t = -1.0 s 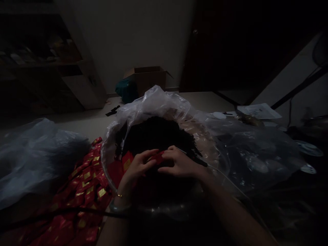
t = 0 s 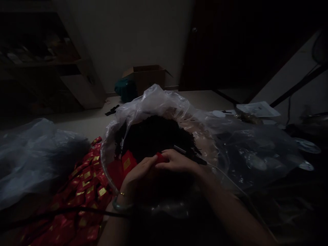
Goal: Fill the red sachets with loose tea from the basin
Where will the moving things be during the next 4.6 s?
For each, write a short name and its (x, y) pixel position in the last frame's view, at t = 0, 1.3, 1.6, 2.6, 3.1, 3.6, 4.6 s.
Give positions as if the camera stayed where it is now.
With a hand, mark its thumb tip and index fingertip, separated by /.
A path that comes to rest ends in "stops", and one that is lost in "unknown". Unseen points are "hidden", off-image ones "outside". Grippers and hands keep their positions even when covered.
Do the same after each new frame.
red sachet with gold label: (159, 160) (161, 158) (159, 157) hidden hidden (142, 154) (150, 155)
right hand: (156, 166)/(162, 170) (158, 158)/(165, 169) (158, 160)/(164, 166) (152, 158)/(150, 138) (152, 169)/(145, 158) (158, 151)/(153, 146) (156, 146)/(153, 148)

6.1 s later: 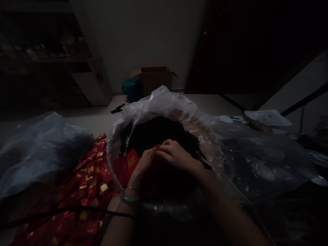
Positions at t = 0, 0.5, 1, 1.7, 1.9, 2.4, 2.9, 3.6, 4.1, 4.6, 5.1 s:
red sachet with gold label: (158, 156) (156, 152) (157, 157) (157, 153) (164, 149) (167, 146) (163, 153) (162, 158) (160, 156) (153, 150) (155, 152)
left hand: (157, 145)/(162, 152) (151, 142)/(162, 151) unknown
right hand: (156, 153)/(156, 154) (160, 144)/(157, 140) (161, 149)/(156, 147) (161, 152)/(160, 153) (170, 139)/(171, 142) (176, 133)/(177, 140) (168, 150)/(163, 151) (162, 147)/(164, 147) (161, 146)/(161, 142) (157, 149)/(156, 140) (154, 149)/(158, 148)

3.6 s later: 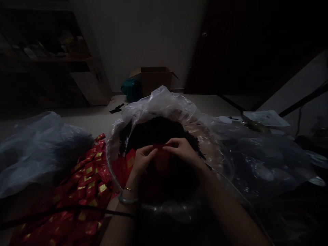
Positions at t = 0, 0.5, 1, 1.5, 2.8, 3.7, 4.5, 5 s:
red sachet with gold label: (161, 159) (160, 157) (153, 151) (155, 153) (157, 155) (159, 164) (160, 164) (157, 163)
left hand: (158, 149)/(159, 148) (156, 148)/(157, 146) (145, 143)/(151, 140) (151, 144)/(156, 145) (154, 146)/(159, 144) (157, 147)/(157, 158) (161, 151)/(164, 151) (154, 144)/(170, 154)
right hand: (162, 148)/(163, 147) (161, 146)/(161, 142) (156, 149)/(156, 140) (154, 149)/(158, 148) (160, 151)/(159, 147) (161, 147)/(165, 149) (163, 148)/(165, 150) (164, 145)/(163, 141)

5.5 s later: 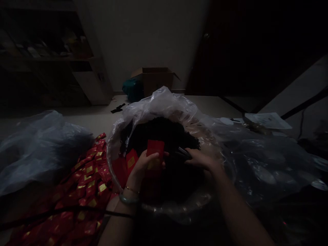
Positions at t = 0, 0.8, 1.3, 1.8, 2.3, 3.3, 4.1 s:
red sachet with gold label: (154, 158) (160, 169) (161, 167) (161, 166) (161, 165) (162, 165) (166, 173)
black corded handheld heat sealer: (193, 158) (178, 152) (178, 151) (179, 150) (179, 150) (181, 149) hidden
left hand: (160, 153)/(164, 149) (163, 150)/(172, 162) (155, 145)/(173, 159) unknown
right hand: (185, 163)/(183, 154) (170, 155)/(167, 150) (170, 153)/(166, 149) (173, 154)/(169, 147) (172, 152)/(169, 146) (171, 148)/(170, 144) (167, 153)/(166, 154)

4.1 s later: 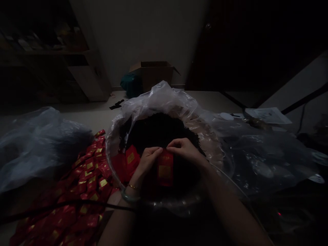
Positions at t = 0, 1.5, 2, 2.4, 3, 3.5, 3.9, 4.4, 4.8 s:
red sachet with gold label: (131, 157) (132, 154) (134, 154) (134, 155) (156, 151) (153, 154) (152, 156) (156, 146) (157, 153)
left hand: (163, 149)/(164, 155) (138, 152)/(136, 154) (137, 154)/(137, 154) (133, 155)/(136, 156) (158, 154)/(156, 146) (154, 150)/(153, 150) (153, 147)/(153, 150) (143, 140)/(147, 142) (157, 154)/(156, 162)
right hand: (167, 149)/(166, 150) (157, 156)/(150, 144) (160, 158)/(155, 154) (157, 159)/(154, 156) (160, 146)/(159, 141) (160, 147)/(158, 137) (160, 146)/(161, 150) (163, 146)/(160, 144) (162, 155)/(155, 155)

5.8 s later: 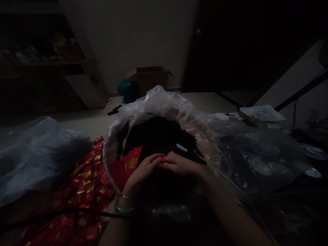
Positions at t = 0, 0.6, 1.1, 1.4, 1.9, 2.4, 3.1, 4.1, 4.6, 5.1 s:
red sachet with gold label: (162, 161) (163, 160) (161, 159) (162, 161) (157, 160) (148, 158) (138, 156) (146, 156) (147, 155) (148, 153)
left hand: (163, 158)/(167, 158) (165, 160)/(166, 169) (165, 158)/(168, 166) (168, 162)/(169, 164) (167, 162)/(168, 161) unknown
right hand: (159, 165)/(162, 173) (160, 167)/(160, 175) (161, 159)/(156, 170) (160, 160)/(161, 174) (160, 160)/(152, 164) (157, 153)/(161, 136) (169, 179)/(152, 159) (153, 146)/(143, 140) (149, 144)/(135, 140) (152, 151)/(142, 146)

